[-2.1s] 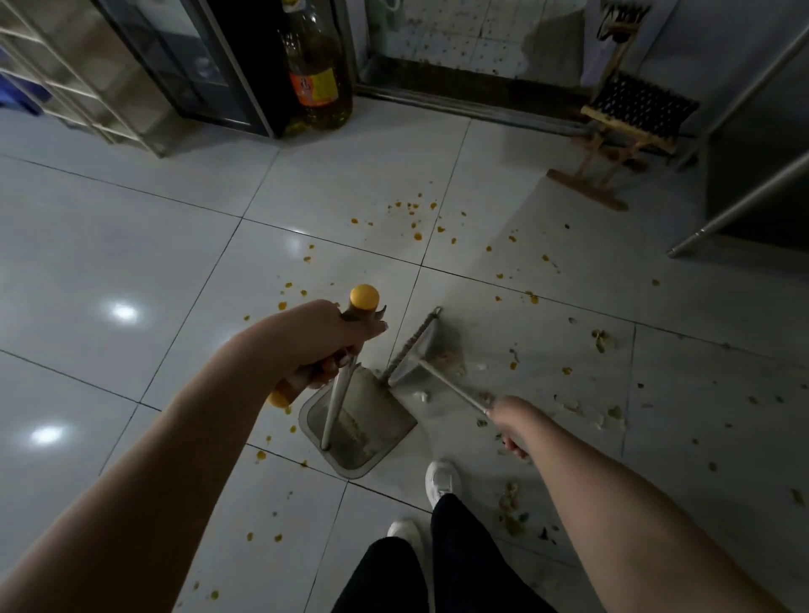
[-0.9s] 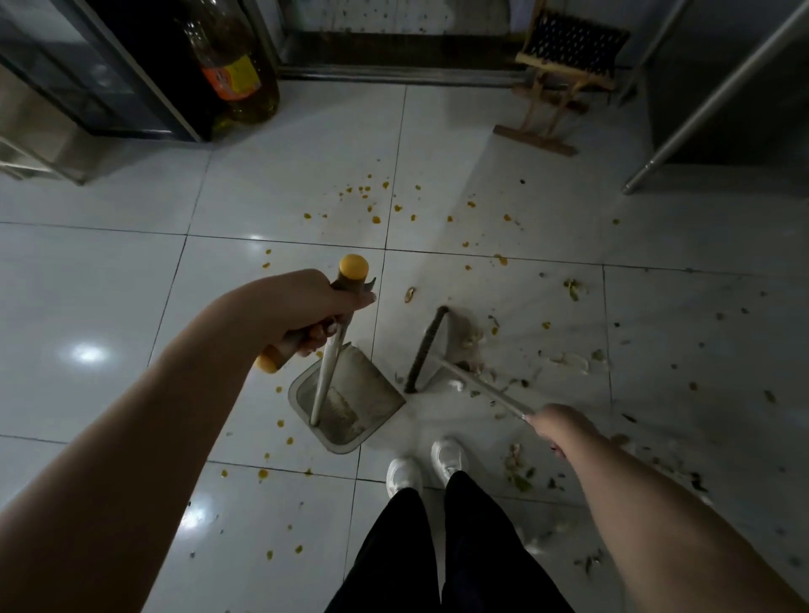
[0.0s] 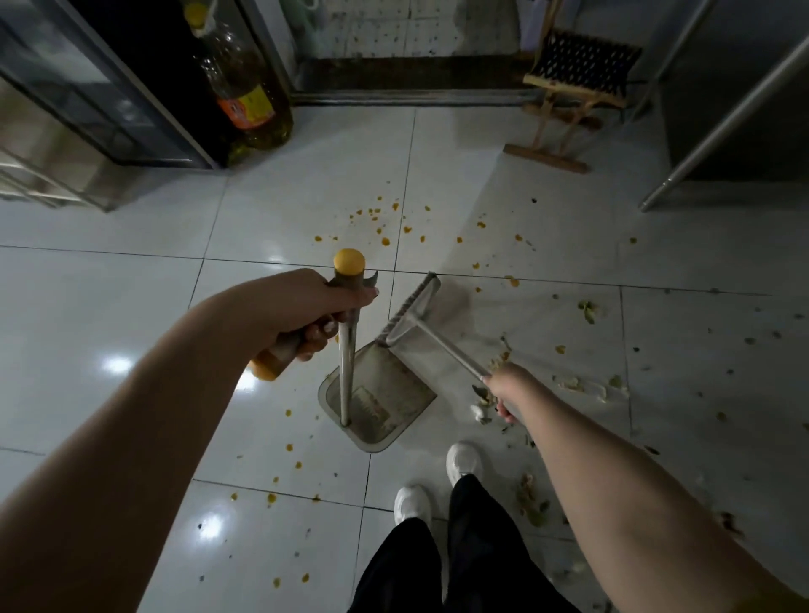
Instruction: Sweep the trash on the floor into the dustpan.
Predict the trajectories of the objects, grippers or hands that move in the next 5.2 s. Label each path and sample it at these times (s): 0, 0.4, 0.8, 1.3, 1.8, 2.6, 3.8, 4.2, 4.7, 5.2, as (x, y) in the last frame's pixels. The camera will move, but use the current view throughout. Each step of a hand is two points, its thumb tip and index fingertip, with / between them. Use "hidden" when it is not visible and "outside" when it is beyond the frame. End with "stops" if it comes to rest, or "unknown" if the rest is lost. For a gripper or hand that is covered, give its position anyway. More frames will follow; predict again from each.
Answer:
gray long-handled dustpan: (374, 396) (442, 385) (470, 385) (428, 391) (424, 420) (430, 567) outside outside outside outside
gray broom with yellow tip: (417, 321) (501, 341) (488, 322) (516, 362) (521, 371) (538, 473) (552, 562) (551, 577) (549, 541) (587, 543)
pile of food scraps and tissue bits: (490, 404) (514, 398) (520, 391) (522, 412) (526, 461) outside outside outside stops
left hand: (380, 290)/(340, 315) (444, 274)/(407, 297) (487, 279)/(446, 306) (488, 307)/(441, 324) (492, 347)/(432, 350) (507, 485)/(453, 490) outside outside (565, 612)/outside (553, 559)/(577, 599)
right hand: (485, 378)/(494, 399) (585, 401)/(601, 418) (570, 393)/(582, 412) (582, 456)/(590, 469) (586, 499)/(584, 522) (586, 606)/outside outside outside outside outside

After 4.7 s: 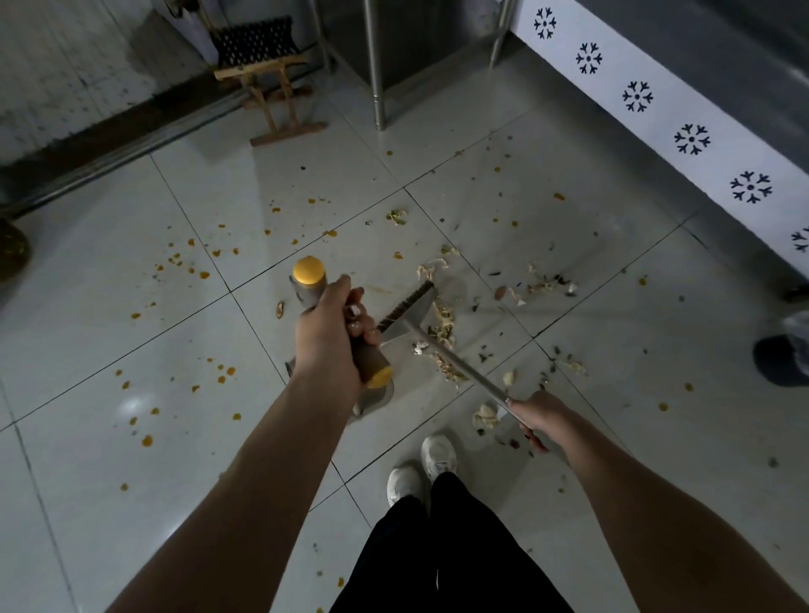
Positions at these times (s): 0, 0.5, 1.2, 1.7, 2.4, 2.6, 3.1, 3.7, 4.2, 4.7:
gray long-handled dustpan: (367, 394) (303, 342) (359, 378) (350, 392) (338, 397) (348, 395) (352, 397) (354, 387) (374, 386) (362, 374)
gray broom with yellow tip: (416, 329) (435, 309) (452, 325) (444, 341) (446, 348) (447, 344) (449, 346) (444, 315) (454, 321) (446, 314)
left hand: (353, 278)/(361, 294) (319, 250)/(344, 259) (422, 313)/(426, 331) (407, 332)/(340, 341) (400, 341)/(376, 310) (409, 344)/(406, 322) (416, 315)/(388, 306) (423, 324)/(399, 318) (418, 318)/(450, 334) (392, 283)/(396, 279)
right hand: (511, 402)/(521, 427) (518, 386)/(528, 412) (535, 396)/(549, 419) (529, 411)/(543, 435) (530, 418)/(540, 440) (530, 418)/(538, 433) (529, 410)/(544, 434) (525, 401)/(540, 424) (530, 407)/(545, 433) (533, 394)/(550, 417)

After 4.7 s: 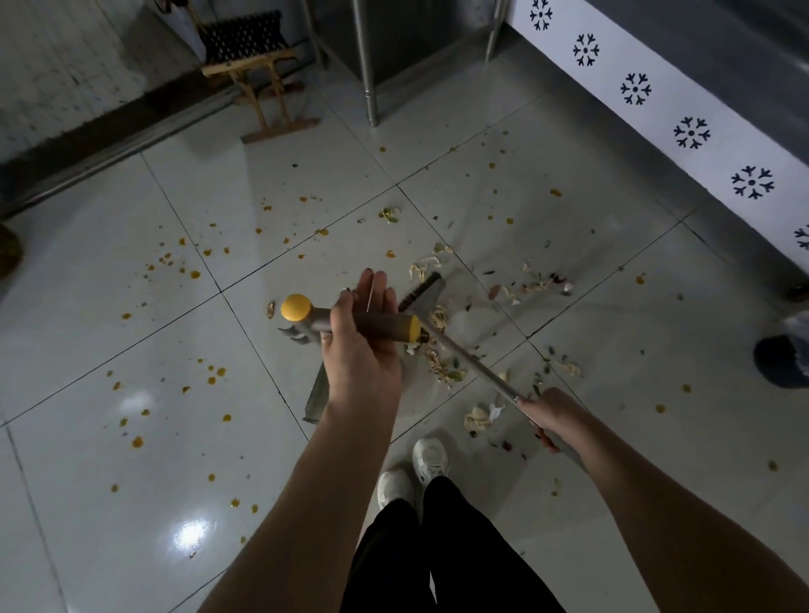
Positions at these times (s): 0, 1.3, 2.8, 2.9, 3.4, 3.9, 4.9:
gray long-handled dustpan: (321, 386) (41, 267) (252, 97) (260, 88) (279, 19) (298, 5) (278, 8)
gray broom with yellow tip: (426, 317) (213, 240) (393, 201) (392, 189) (370, 127) (378, 139) (407, 152)
pile of food scraps and tissue bits: (441, 361) (441, 361) (419, 286) (422, 285) (421, 286) (421, 286) (403, 238)
left hand: (353, 290)/(359, 286) (83, 197)/(93, 211) (303, 77)/(303, 87) (311, 68)/(311, 78) (303, 15)/(293, 24) outside outside
right hand: (514, 400)/(531, 424) (278, 295)/(288, 309) (475, 245)/(487, 259) (477, 235)/(490, 250) (408, 180)/(410, 193) (421, 195)/(420, 199) (451, 203)/(449, 207)

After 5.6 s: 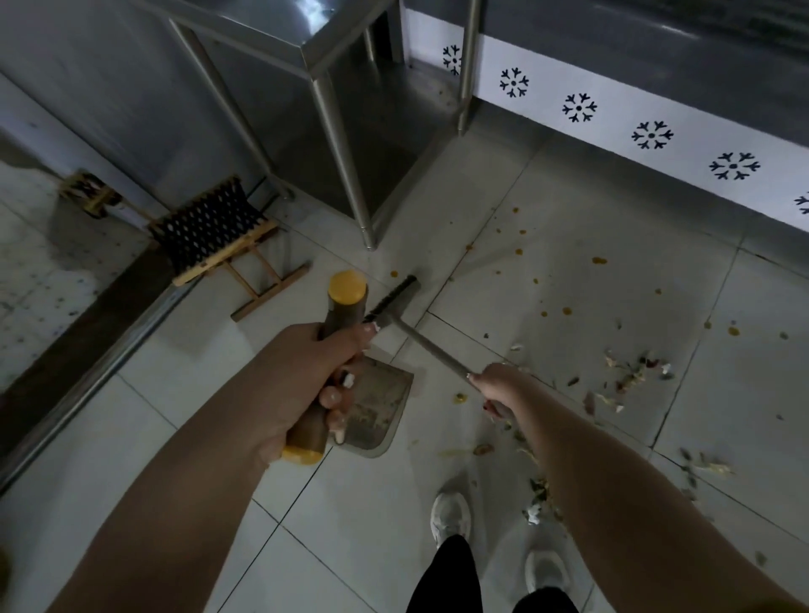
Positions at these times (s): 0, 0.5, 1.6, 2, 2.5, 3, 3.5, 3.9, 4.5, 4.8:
gray long-handled dustpan: (369, 406) (456, 420) outside outside outside outside outside outside outside outside
gray broom with yellow tip: (396, 319) (484, 359) (622, 467) (606, 481) (545, 549) (613, 573) outside outside (553, 472) (549, 443)
pile of food scraps and tissue bits: (537, 487) (537, 487) (699, 601) outside outside outside outside outside (742, 603) (742, 603)
left hand: (379, 332)/(353, 362) (455, 348)/(427, 370) outside outside outside outside outside outside outside outside
right hand: (474, 376)/(484, 398) (588, 437)/(602, 460) (733, 581)/(742, 602) (742, 600)/outside outside outside outside outside (632, 562)/(637, 576) (647, 530)/(646, 542)

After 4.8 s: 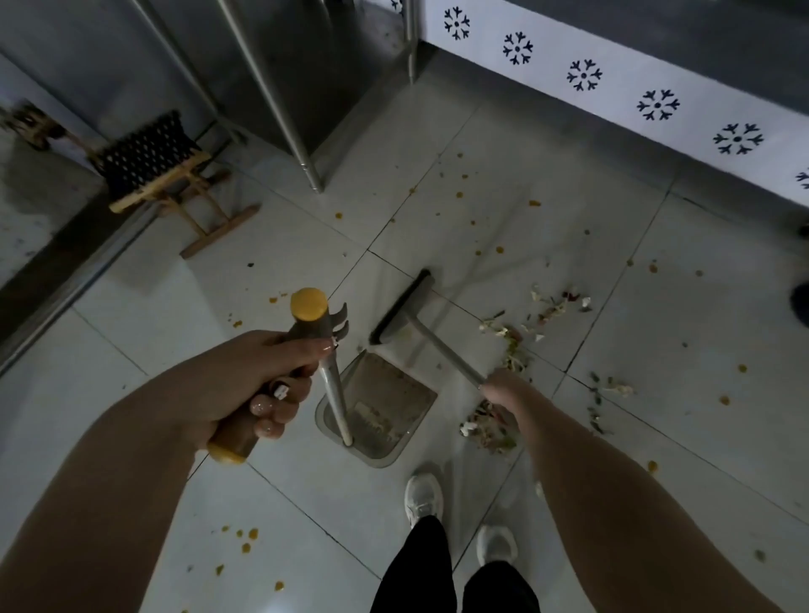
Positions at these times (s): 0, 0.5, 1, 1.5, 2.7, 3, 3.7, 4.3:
gray long-handled dustpan: (375, 408) (475, 428) (430, 515) (456, 533) (486, 113) outside outside (547, 38)
gray broom with yellow tip: (412, 320) (498, 330) (391, 346) (509, 364) (551, 192) (587, 173) (579, 201) (606, 221)
pile of food scraps and tissue bits: (499, 404) (528, 403) (527, 381) (513, 407) (505, 382) (505, 382) (524, 327) (539, 283)
left hand: (332, 356)/(301, 381) (416, 353)/(390, 382) (368, 435)/(339, 471) (412, 407)/(372, 436) (523, 14)/(482, 27) outside outside outside
right hand: (486, 388)/(486, 399) (611, 406)/(618, 424) (472, 407)/(474, 417) (600, 427)/(603, 438) (587, 302)/(592, 334) (604, 260)/(596, 286) (554, 280)/(544, 295) (549, 299)/(529, 315)

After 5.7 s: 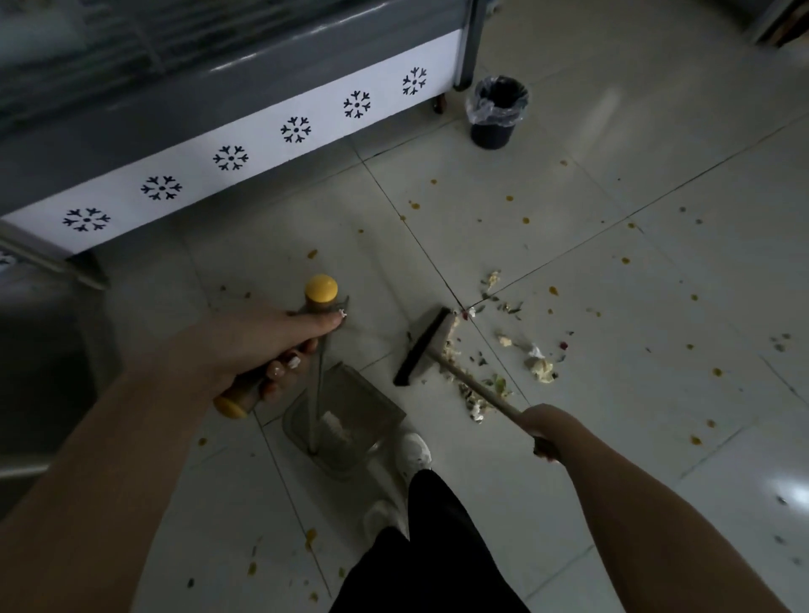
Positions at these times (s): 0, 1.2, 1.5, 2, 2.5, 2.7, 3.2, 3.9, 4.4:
gray long-handled dustpan: (343, 418) (610, 541) (625, 548) (695, 514) outside outside outside outside outside
gray broom with yellow tip: (435, 354) (477, 373) (483, 380) (518, 324) (617, 213) (629, 197) (611, 197) (627, 256) (611, 185)
pile of food scraps and tissue bits: (475, 379) (540, 388) (533, 394) (474, 353) (474, 353) (474, 353) (474, 353) (587, 298) (801, 181)
left hand: (350, 315)/(307, 345) (565, 437)/(548, 496) (599, 447)/(560, 498) (670, 409)/(649, 469) outside outside outside outside/(805, 236) outside/(775, 236)
right hand: (520, 420)/(536, 437) (592, 382)/(602, 387) (591, 387)/(604, 389) (652, 350)/(679, 365) (721, 237)/(717, 241) (737, 213)/(728, 214) (687, 236)/(682, 237) (676, 263)/(685, 262) (652, 208)/(657, 213)

